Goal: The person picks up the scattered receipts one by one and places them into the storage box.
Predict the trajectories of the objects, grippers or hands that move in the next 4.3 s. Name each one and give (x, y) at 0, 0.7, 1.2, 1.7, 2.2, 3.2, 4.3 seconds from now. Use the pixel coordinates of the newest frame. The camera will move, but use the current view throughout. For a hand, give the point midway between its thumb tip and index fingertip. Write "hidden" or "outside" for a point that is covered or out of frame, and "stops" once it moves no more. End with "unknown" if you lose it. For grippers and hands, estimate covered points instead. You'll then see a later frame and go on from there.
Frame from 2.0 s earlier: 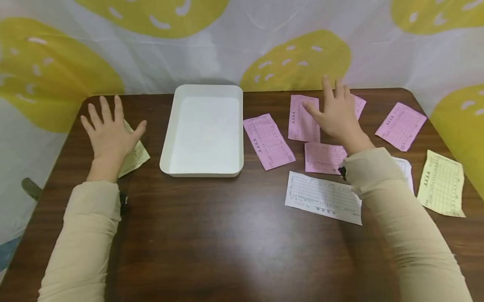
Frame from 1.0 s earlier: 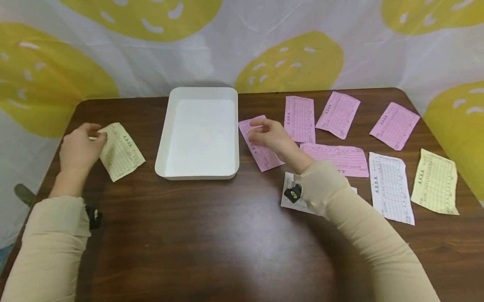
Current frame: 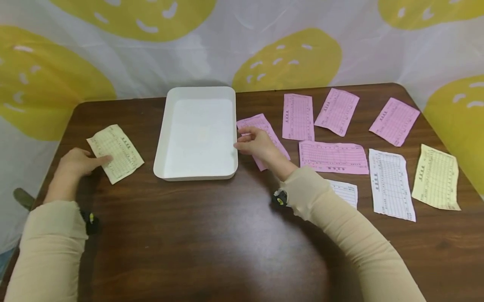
yellow receipt: (116, 154) (117, 153) (119, 148) (118, 127) (124, 104) (194, 123) (210, 143)
left hand: (111, 158) (114, 157) (113, 149) (114, 133) (122, 117) (184, 129) (195, 135)

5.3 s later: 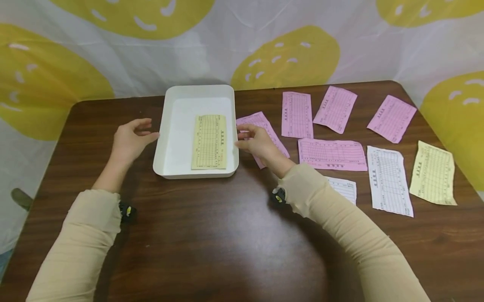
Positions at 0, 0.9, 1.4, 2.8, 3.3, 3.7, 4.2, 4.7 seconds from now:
pink receipt: (262, 130) (262, 130) (262, 130) (261, 140) (264, 122) (265, 100) (230, 116) (204, 131)
right hand: (239, 136) (239, 137) (256, 135) (280, 144) (282, 129) (281, 113) (248, 125) (223, 139)

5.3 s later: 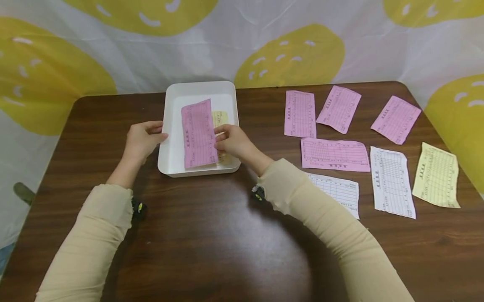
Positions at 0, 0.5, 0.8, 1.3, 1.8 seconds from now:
pink receipt: (199, 134) (201, 142) (201, 144) (195, 145) (195, 145)
right hand: (219, 141) (220, 144) (220, 143) (227, 136) (267, 127)

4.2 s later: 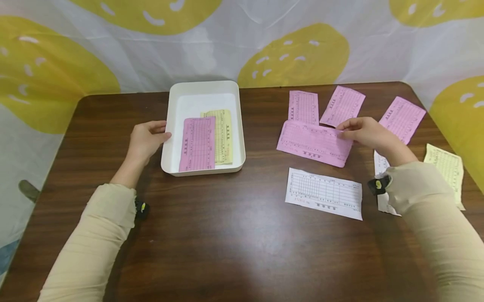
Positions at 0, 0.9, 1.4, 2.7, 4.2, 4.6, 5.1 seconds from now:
pink receipt: (315, 143) (271, 116) (231, 126) (210, 144) stops
right hand: (334, 134) (297, 124) (259, 130) (231, 139) (313, 117) (317, 124) (317, 129)

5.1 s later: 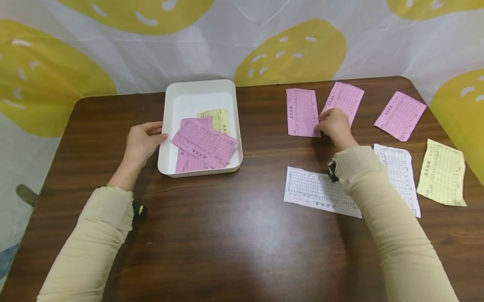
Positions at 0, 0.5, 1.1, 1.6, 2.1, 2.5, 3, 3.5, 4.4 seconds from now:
pink receipt: (302, 112) (302, 113) (295, 112) (286, 96) (250, 99) (226, 115) (214, 123) (210, 132) (206, 140)
right hand: (315, 126) (313, 128) (310, 121) (299, 111) (268, 117) (248, 128) (236, 135) (232, 136) (241, 136)

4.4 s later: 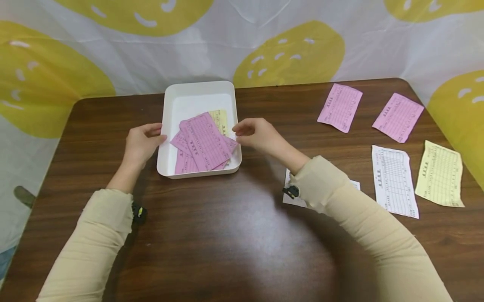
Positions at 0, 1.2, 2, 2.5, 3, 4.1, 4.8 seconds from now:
white receipt: (296, 195) (296, 195) (308, 195) (299, 184) (298, 176) (291, 171) (279, 138)
right hand: (240, 137) (284, 159) (287, 164) (294, 151) (298, 145) (301, 142) (307, 123)

